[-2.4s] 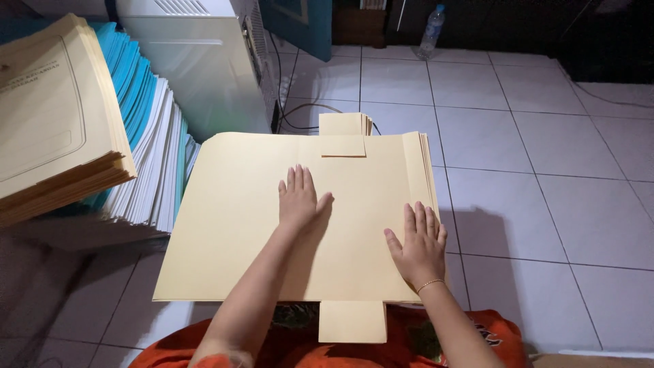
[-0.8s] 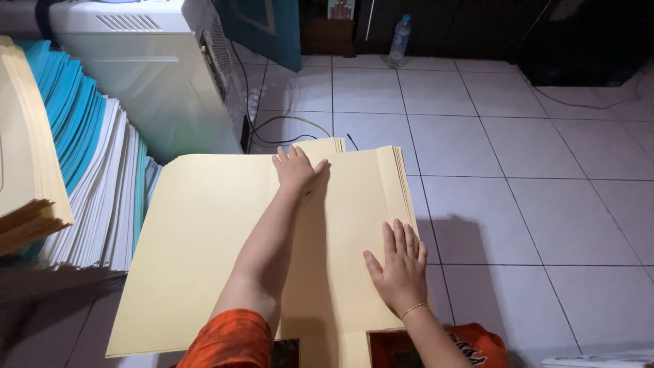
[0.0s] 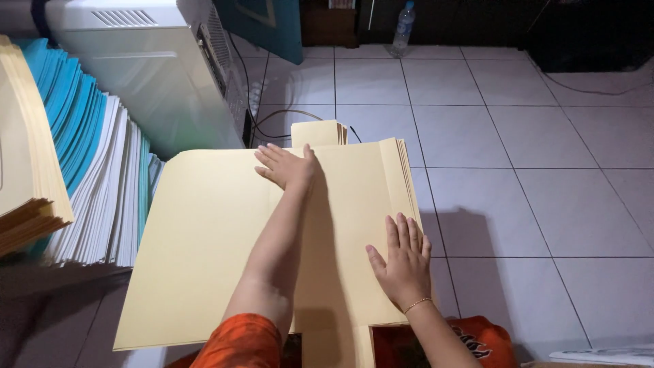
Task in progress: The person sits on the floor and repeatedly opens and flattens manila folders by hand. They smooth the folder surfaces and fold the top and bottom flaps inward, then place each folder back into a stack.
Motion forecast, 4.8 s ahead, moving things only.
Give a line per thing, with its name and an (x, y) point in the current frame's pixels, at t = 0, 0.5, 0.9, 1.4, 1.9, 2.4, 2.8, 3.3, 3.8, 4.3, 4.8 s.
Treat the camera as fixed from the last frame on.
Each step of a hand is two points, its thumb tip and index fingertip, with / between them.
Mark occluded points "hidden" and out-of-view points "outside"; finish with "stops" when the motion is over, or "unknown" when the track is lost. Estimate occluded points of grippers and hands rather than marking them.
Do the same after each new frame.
left hand: (305, 146)/(266, 147) (307, 148)/(276, 138) (364, 175)/(353, 147) (312, 225)/(284, 199) (317, 234)/(284, 210) (314, 250)/(285, 221) (309, 278)/(279, 244) (311, 235)/(282, 206) (312, 255)/(279, 227) (369, 161)/(337, 136) (311, 148)/(272, 145)

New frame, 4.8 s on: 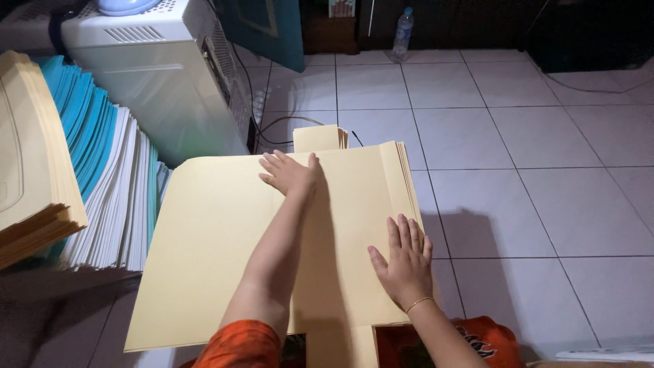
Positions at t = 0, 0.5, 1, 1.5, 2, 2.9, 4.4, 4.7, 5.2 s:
left hand: (312, 155)/(273, 153) (315, 170)/(301, 150) (324, 305)/(295, 267) (317, 193)/(289, 173) (323, 325)/(290, 284) (323, 313)/(291, 274) (359, 161)/(325, 145) (332, 172)/(317, 149) (334, 269)/(308, 237)
right hand: (372, 248)/(391, 219) (373, 247)/(391, 218) (374, 243)/(393, 218) (374, 245)/(392, 220) (376, 244)/(394, 216) (378, 243)/(395, 214) (377, 247)/(395, 218) (380, 244)/(397, 216) (390, 237)/(405, 226)

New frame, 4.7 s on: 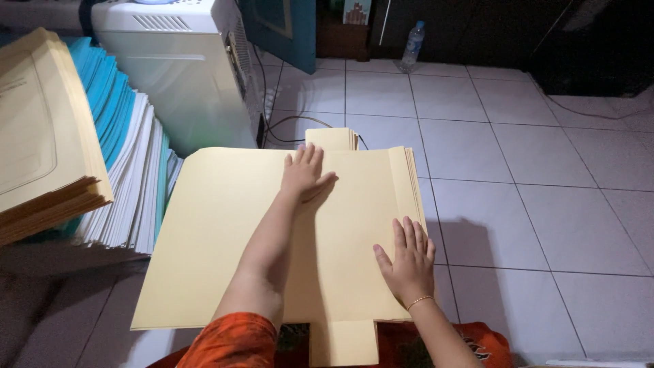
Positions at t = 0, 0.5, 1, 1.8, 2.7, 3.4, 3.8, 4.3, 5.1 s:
left hand: (335, 174)/(320, 150) (331, 269)/(307, 236) (203, 249)/(171, 242) (218, 259)/(196, 237) (211, 260)/(188, 244) (240, 280)/(231, 249) (295, 256)/(270, 231) (322, 259)/(304, 227) (58, 204)/outside
right hand: (378, 248)/(396, 221) (388, 241)/(402, 232) (392, 250)/(400, 232) (402, 264)/(411, 239) (409, 268)/(421, 241) (398, 282)/(395, 250) (347, 256)/(368, 234) (326, 260)/(340, 228) (115, 195)/(72, 150)

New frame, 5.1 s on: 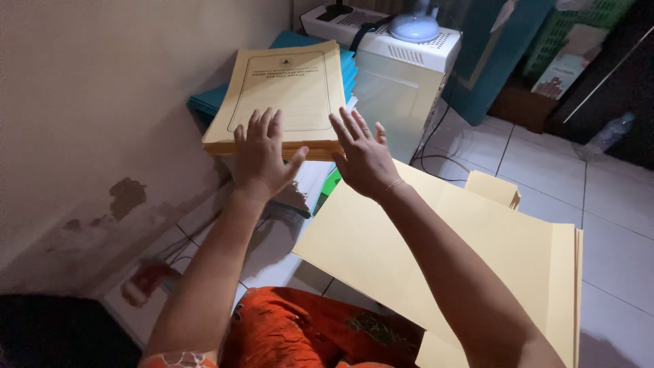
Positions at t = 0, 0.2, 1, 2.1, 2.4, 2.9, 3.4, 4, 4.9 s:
manila folder with printed cover: (280, 96) (282, 100) (467, 277) (476, 279) (473, 279) (422, 249) (420, 249) (435, 251) (438, 263)
left hand: (307, 148)/(281, 113) (289, 164)/(275, 135) (429, 344)/(446, 332) outside/(449, 338) (464, 338)/(453, 325) (354, 263)/(364, 280) (352, 288)/(344, 311) (368, 290)/(372, 293) (401, 306)/(396, 309)
right hand: (334, 158)/(331, 116) (332, 160)/(324, 137) outside outside/(573, 365) outside/(576, 351) outside/(512, 363) outside/(508, 348) outside outside

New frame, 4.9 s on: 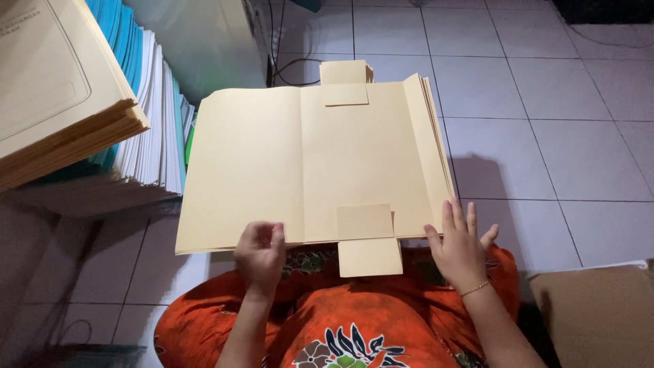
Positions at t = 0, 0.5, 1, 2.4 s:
manila folder with printed cover: (307, 166) (307, 176) (306, 184) (312, 182)
left hand: (278, 225)/(277, 230) (341, 150)/(308, 124) (346, 156)/(310, 132) (345, 158)/(310, 133)
right hand: (427, 225)/(447, 202) (423, 233)/(448, 206) (387, 106)/(410, 93) (410, 240)/(440, 210)

